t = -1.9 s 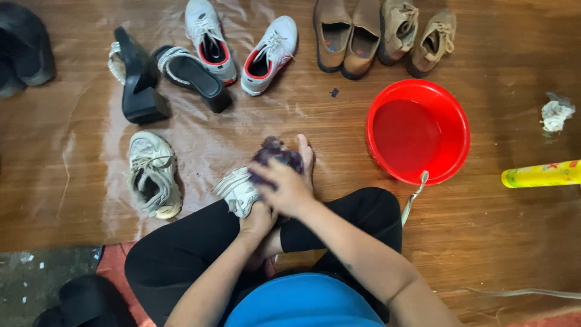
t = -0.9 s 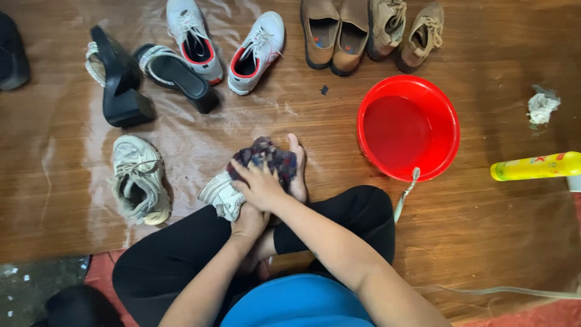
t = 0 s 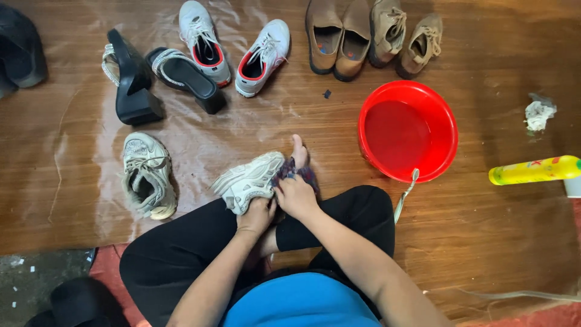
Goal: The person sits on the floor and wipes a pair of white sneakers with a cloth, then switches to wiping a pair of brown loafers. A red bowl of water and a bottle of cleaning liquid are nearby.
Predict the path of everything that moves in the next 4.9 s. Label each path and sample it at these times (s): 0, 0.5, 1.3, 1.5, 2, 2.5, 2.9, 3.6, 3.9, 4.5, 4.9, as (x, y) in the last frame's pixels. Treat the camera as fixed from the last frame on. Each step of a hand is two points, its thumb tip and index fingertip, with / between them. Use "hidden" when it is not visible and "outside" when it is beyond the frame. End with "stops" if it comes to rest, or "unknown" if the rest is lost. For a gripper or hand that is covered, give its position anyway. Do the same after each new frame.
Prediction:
white sneaker: (251, 180) (254, 167) (250, 166) (229, 170) (240, 164) (255, 173) (255, 175) (245, 169) (253, 169) (251, 168) (258, 166)
dark patterned cloth: (295, 175) (298, 189) (296, 189) (297, 190) (295, 192) (300, 192) (321, 181) (273, 174) (281, 191) (273, 174) (281, 199)
left hand: (279, 194)/(271, 199) (223, 172)/(230, 171) (214, 170)/(222, 170) (213, 163)/(214, 172) (253, 180)/(244, 171) (272, 201)/(269, 195) (281, 189)/(276, 200) (261, 185)/(266, 199) (266, 180)/(272, 193) (257, 189)/(265, 197) (264, 186)/(263, 205)
right hand: (274, 190)/(278, 183) (281, 208)/(283, 198) (281, 212)/(281, 198) (281, 212)/(280, 199) (279, 217)/(280, 199) (291, 207)/(292, 195) (319, 163)/(320, 162) (257, 171)/(262, 160) (266, 212)/(269, 183) (256, 171)/(264, 159) (284, 217)/(270, 198)

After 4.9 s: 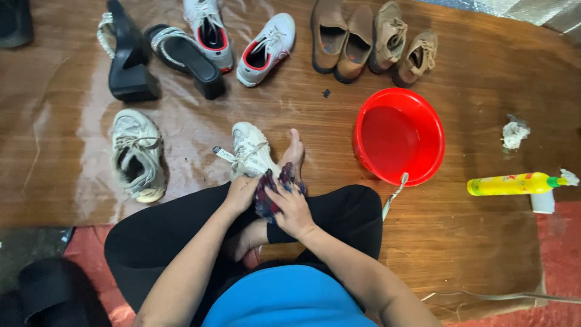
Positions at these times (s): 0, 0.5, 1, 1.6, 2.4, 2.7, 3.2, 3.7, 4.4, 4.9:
white sneaker: (253, 156) (253, 163) (255, 151) (257, 149) (278, 147) (278, 150) (277, 144) (273, 154) (248, 164) (254, 157)
dark patterned cloth: (275, 191) (296, 194) (294, 194) (292, 193) (293, 194) (295, 194) (297, 193) (297, 194) (272, 147) (282, 160)
left hand: (258, 177)/(254, 196) (265, 174)/(251, 190) (264, 186)/(248, 196) (267, 192)/(258, 194) (260, 187)/(259, 186) (260, 182)/(260, 182) (275, 178)/(262, 175) (263, 178)/(246, 178) (260, 162)/(260, 166) (256, 164)/(254, 171)
right hand: (277, 209)/(265, 189) (295, 196)/(302, 184) (289, 197)/(295, 182) (289, 197)/(294, 182) (290, 197)/(295, 182) (289, 197)/(295, 182) (290, 197)/(296, 182) (290, 197)/(296, 183) (261, 141)/(272, 128) (271, 171)/(274, 146)

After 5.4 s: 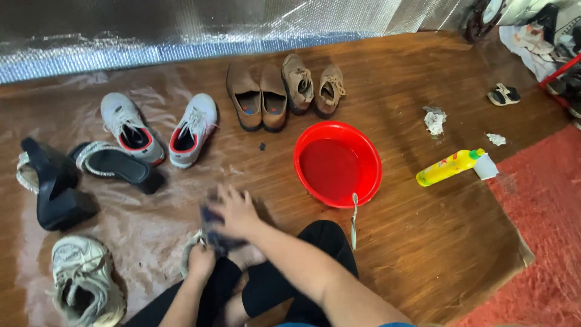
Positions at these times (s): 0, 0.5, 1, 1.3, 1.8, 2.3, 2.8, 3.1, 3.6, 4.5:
white sneaker: (200, 245) (204, 234) (216, 230) (216, 227) (208, 235) (215, 229) (211, 229) (215, 226) (208, 235) (214, 230)
dark patterned cloth: (220, 223) (216, 206) (240, 235) (237, 237) (231, 222) (239, 237) (240, 221) (250, 235) (235, 223) (243, 237)
left hand: (211, 238)/(215, 246) (215, 233)/(217, 232) (216, 239)/(219, 240) (215, 240)/(215, 239) (217, 240)/(217, 241) (216, 238)/(217, 245) (223, 241)/(218, 240) (227, 235)/(217, 236) (223, 244)/(216, 240) (224, 243)/(216, 243)
right hand: (208, 221)/(207, 195) (209, 199)/(212, 179) (232, 259)/(232, 243) (243, 235)/(230, 224) (213, 225)/(224, 202) (238, 244)/(237, 231) (221, 220)/(233, 191) (245, 235)/(251, 217) (219, 220)/(227, 194) (241, 229)/(243, 217)

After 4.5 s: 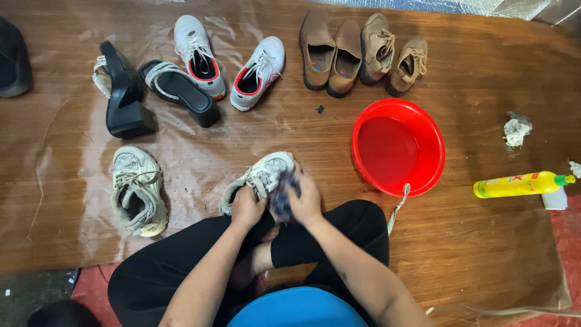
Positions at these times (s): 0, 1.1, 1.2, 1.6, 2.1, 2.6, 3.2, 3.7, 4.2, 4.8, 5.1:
dark patterned cloth: (284, 195) (294, 179) (297, 179) (277, 181) (283, 192) (297, 186) (286, 174) (287, 168) (293, 198) (282, 187) (292, 185)
left hand: (264, 195)/(256, 193) (268, 200)/(261, 196) (268, 203)/(265, 203) (268, 205)/(266, 206) (274, 216)/(271, 212) (274, 216)/(268, 213) (268, 215)/(264, 210) (269, 211)/(264, 206) (272, 212)/(262, 210) stops
right hand: (283, 187)/(288, 176) (280, 171)/(284, 156) (277, 160)/(284, 146) (257, 199)/(253, 184) (239, 199)/(239, 182) (260, 192)/(260, 172) (272, 171)/(270, 153) (286, 168)/(292, 152) (283, 210)/(280, 200) (283, 207)/(278, 185) (287, 192)/(296, 172)

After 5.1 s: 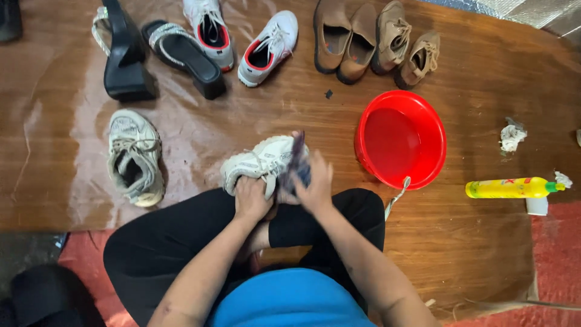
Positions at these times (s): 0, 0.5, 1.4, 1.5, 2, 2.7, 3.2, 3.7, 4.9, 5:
white sneaker: (261, 163) (268, 164) (264, 168) (265, 168) (258, 167) (263, 164) (267, 170) (266, 171) (30, 144) (20, 155)
dark patterned cloth: (296, 168) (281, 177) (297, 182) (294, 183) (291, 151) (308, 162) (297, 138) (288, 178) (298, 194) (299, 195)
left hand: (270, 194)/(264, 191) (270, 199)/(267, 198) (270, 197)/(270, 187) (269, 196)/(270, 184) (268, 192)/(266, 194) (262, 182)/(260, 189) (262, 168)/(260, 173) (262, 169)/(262, 174) (20, 167)/(12, 170) (15, 171)/(6, 180)
right hand: (290, 175)/(301, 154) (234, 188)/(231, 167) (286, 201)/(283, 178) (291, 197)/(290, 177) (279, 162)/(294, 141) (301, 187)/(307, 162) (291, 151)/(298, 141) (280, 216)/(268, 193) (296, 227)/(288, 203) (297, 226)/(289, 203)

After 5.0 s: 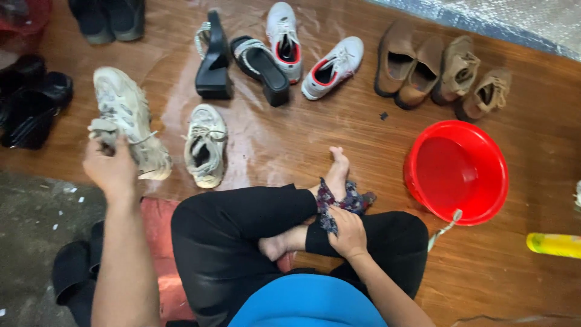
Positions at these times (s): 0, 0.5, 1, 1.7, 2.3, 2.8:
white sneaker: (129, 123) (156, 147) stops
dark patterned cloth: (340, 203) (342, 203) (338, 202) (343, 207) (332, 249) (339, 256)
left hand: (124, 134)/(117, 139) (220, 169)/(211, 163) (222, 176)/(211, 174) (308, 203)/(277, 198) (324, 210)/(291, 198) (332, 206)/(304, 193)
right hand: (333, 233)/(328, 209) (332, 227)/(329, 209) (325, 230)/(324, 209) (327, 235)/(326, 215) (342, 240)/(337, 239) (338, 254)/(337, 239)

